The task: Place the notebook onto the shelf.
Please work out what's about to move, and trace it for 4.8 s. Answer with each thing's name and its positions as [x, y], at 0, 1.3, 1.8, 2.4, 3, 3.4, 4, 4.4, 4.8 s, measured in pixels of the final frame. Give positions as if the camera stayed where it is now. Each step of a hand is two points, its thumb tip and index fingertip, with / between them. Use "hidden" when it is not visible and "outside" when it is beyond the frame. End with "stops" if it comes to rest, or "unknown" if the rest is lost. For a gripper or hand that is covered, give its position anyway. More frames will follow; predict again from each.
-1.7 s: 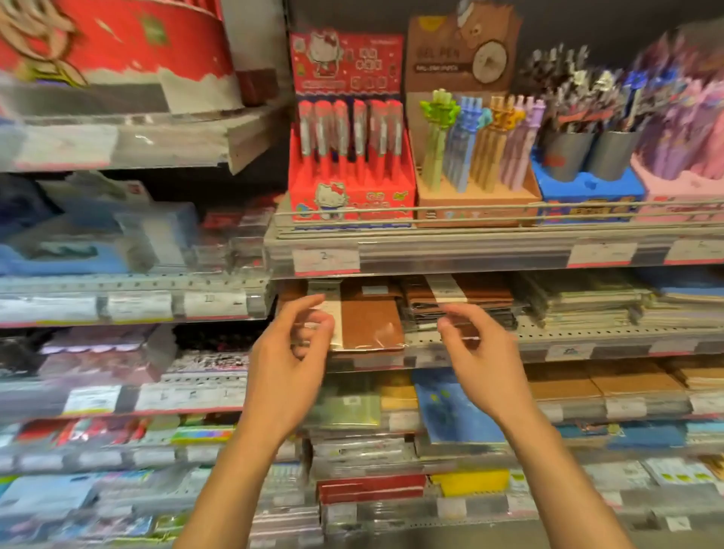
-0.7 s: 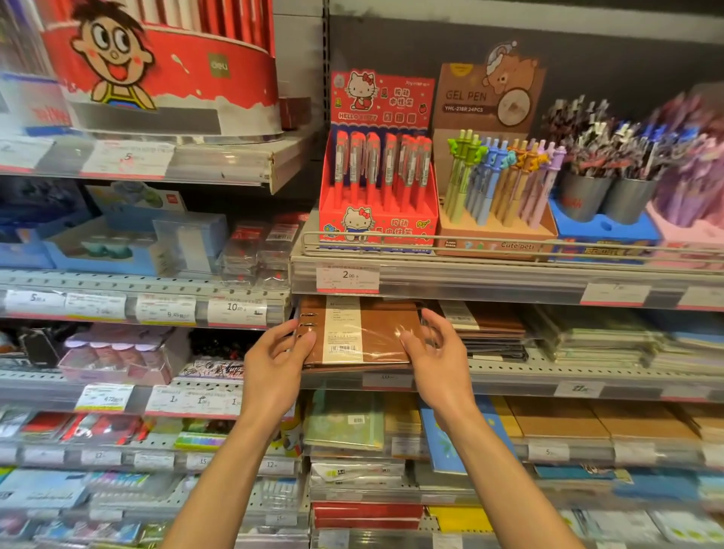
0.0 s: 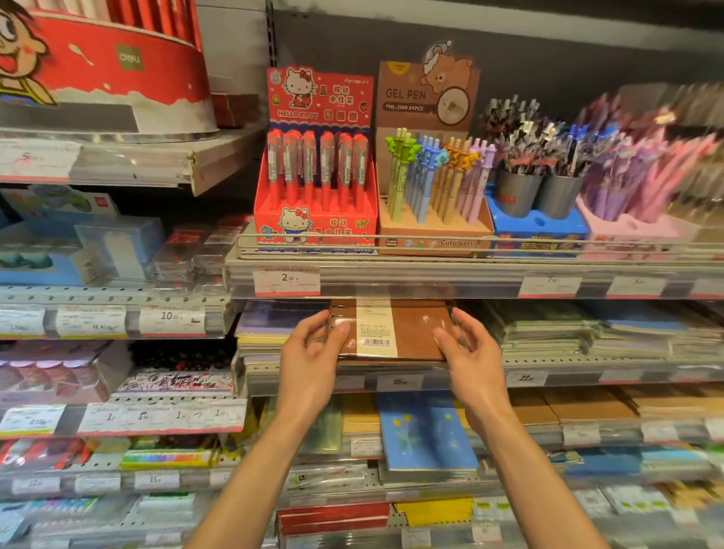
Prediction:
brown ring-bound notebook: [393, 327] [423, 311] stops
blue fireworks notebook: [423, 430] [423, 430] [423, 430] [423, 430] [418, 434] [425, 443] [431, 483] [392, 447] [312, 407]
left hand: [344, 329]/[334, 314] [402, 320]/[374, 299] [400, 320]/[375, 299] [369, 412]/[375, 404] [389, 413]/[380, 412] [396, 433]/[402, 423] [390, 496]/[388, 481] [340, 466]/[333, 455] [253, 416]/[244, 402]
right hand: [437, 330]/[451, 307] [451, 326]/[463, 305] [456, 324]/[473, 302] [508, 408]/[507, 398] [453, 416]/[455, 419] [457, 423]/[464, 417] [474, 498]/[487, 493] [441, 466]/[448, 451] [358, 411]/[363, 400]

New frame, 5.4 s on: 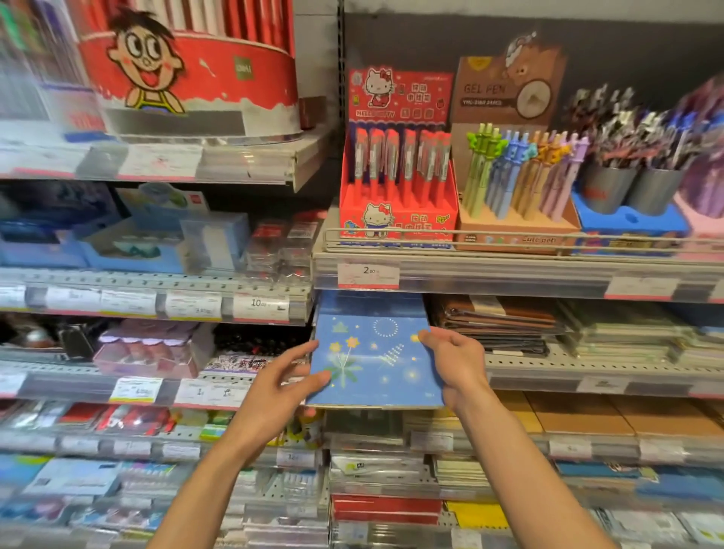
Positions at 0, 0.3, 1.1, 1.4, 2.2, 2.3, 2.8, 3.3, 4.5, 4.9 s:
blue fireworks notebook: [373, 351] [373, 342] [373, 325] [371, 321] [371, 311] stops
green floral notebook: [364, 426] [364, 426] [364, 426] [364, 426] [364, 426] [364, 426] [364, 426] [376, 422] [378, 461] [376, 390]
left hand: [326, 374]/[321, 344] [327, 374]/[326, 351] [343, 369]/[336, 346] [341, 354]/[339, 342] [327, 363]/[326, 344] [322, 384]/[322, 371] [358, 413]/[356, 400] [350, 414]/[351, 395] [344, 461]/[340, 463] [338, 391]/[331, 388]
right hand: [420, 333]/[422, 329] [422, 343]/[422, 340] [397, 365]/[402, 339] [395, 353]/[395, 339] [414, 361]/[415, 341] [427, 377]/[425, 360] [413, 420]/[404, 425] [400, 407]/[414, 410] [411, 471]/[428, 475] [410, 401]/[419, 391]

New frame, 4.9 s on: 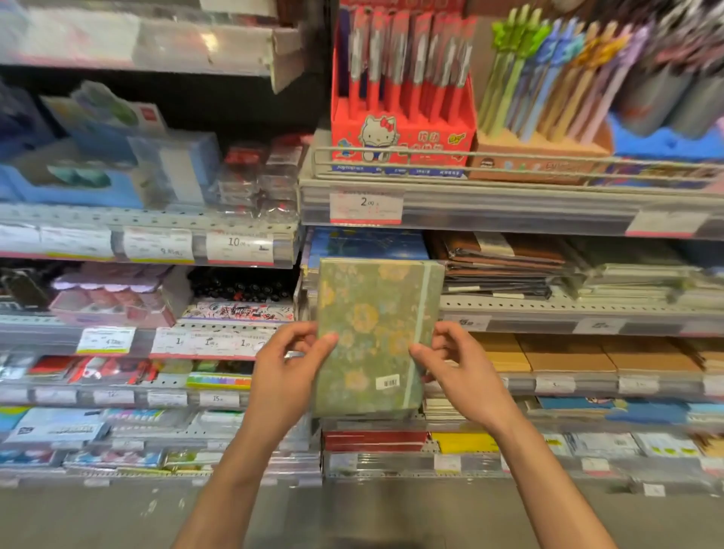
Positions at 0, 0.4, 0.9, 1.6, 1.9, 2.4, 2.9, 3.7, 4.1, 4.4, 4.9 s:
green floral notebook: [374, 336] [507, 313] outside outside outside outside outside outside outside outside [698, 256]
left hand: [333, 338]/[325, 335] [441, 304]/[435, 301] outside/[719, 324] outside/[714, 269] outside [700, 333]/[682, 330] [667, 287]/[653, 297] [682, 287]/[637, 266] [694, 295]/[651, 256] [677, 293]/[641, 257] [658, 270]/[610, 245]
right hand: [411, 346]/[419, 336] [523, 321]/[529, 305] outside outside outside outside outside outside outside outside/[713, 267] [697, 270]/[682, 259]

